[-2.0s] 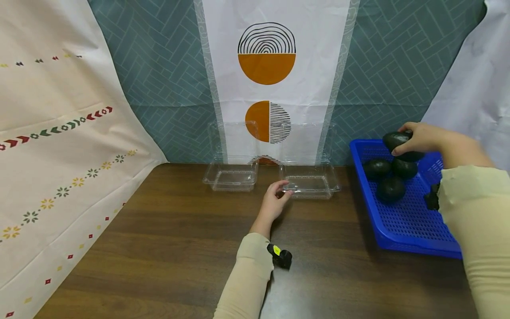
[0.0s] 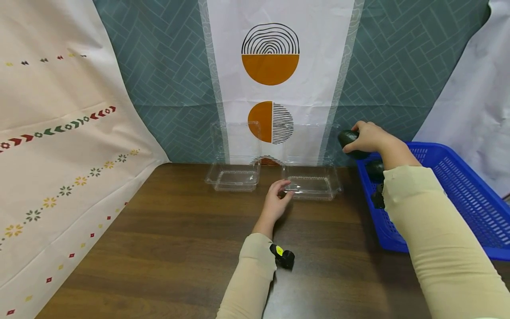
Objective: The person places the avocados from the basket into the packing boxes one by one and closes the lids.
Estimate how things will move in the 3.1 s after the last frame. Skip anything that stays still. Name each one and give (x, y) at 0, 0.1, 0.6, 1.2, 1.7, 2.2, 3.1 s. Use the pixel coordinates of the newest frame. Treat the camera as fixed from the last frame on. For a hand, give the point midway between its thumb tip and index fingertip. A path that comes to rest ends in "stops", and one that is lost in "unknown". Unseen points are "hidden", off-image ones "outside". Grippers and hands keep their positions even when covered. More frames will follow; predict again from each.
dark green avocado: (352, 144) (349, 144) (338, 148) (330, 159) (325, 173) (321, 177) (318, 178)
right hand: (347, 139) (344, 139) (333, 142) (324, 154) (321, 167) (315, 173) (313, 176)

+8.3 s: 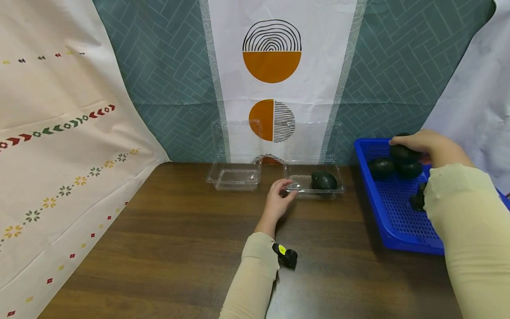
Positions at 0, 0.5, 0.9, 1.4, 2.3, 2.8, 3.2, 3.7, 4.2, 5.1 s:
dark green avocado: hidden (393, 144) (384, 141) (374, 140) (363, 141) (353, 142) (344, 142) (333, 143) (322, 146) (303, 155)

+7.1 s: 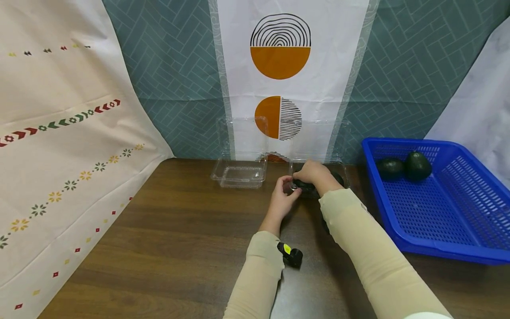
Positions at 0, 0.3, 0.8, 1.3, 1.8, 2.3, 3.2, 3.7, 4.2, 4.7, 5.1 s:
clear plastic clamshell box: (316, 182) (317, 181) (319, 178) (314, 176) (314, 175) (315, 174) (313, 176) (314, 176) (315, 175) (318, 174) (331, 169)
left hand: (294, 183) (294, 183) (294, 183) (289, 181) (288, 181) (288, 181) (280, 180) (285, 184) (287, 185) (289, 182) (288, 180)
right hand: (300, 168) (301, 171) (342, 149) (338, 147) (342, 139) (348, 148) (344, 181) (338, 187) (339, 187) (342, 185) (355, 180)

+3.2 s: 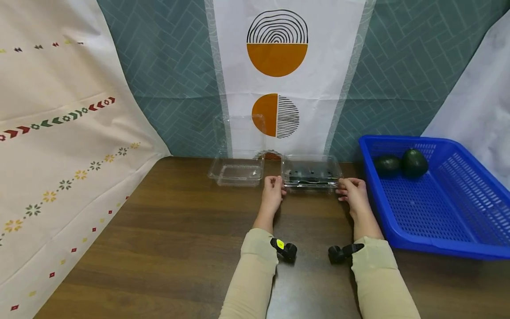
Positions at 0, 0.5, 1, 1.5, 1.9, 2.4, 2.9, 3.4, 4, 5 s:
clear plastic clamshell box: (311, 174) (312, 174) (312, 173) (315, 172) (329, 167) stops
clear plastic clamshell box: (237, 168) (237, 168) (237, 168) (237, 168) (237, 168) (237, 168) (242, 168) (256, 171) (274, 173) (272, 173)
left hand: (278, 178) (283, 182) (284, 183) (287, 180) (285, 178) (213, 167) (215, 171) (232, 174) (252, 176) (250, 175)
right hand: (341, 179) (336, 185) (336, 185) (339, 182) (352, 178) (357, 177) (345, 173) (348, 110) (436, 73) (412, 153)

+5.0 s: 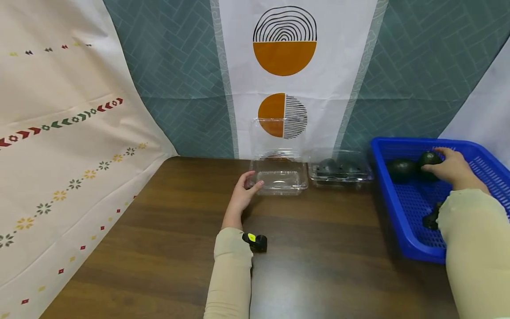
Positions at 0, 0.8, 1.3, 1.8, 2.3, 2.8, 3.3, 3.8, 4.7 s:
dark green avocado: (430, 166) hidden hidden (443, 158) (443, 150) (432, 135) (415, 124) (396, 119) (358, 127)

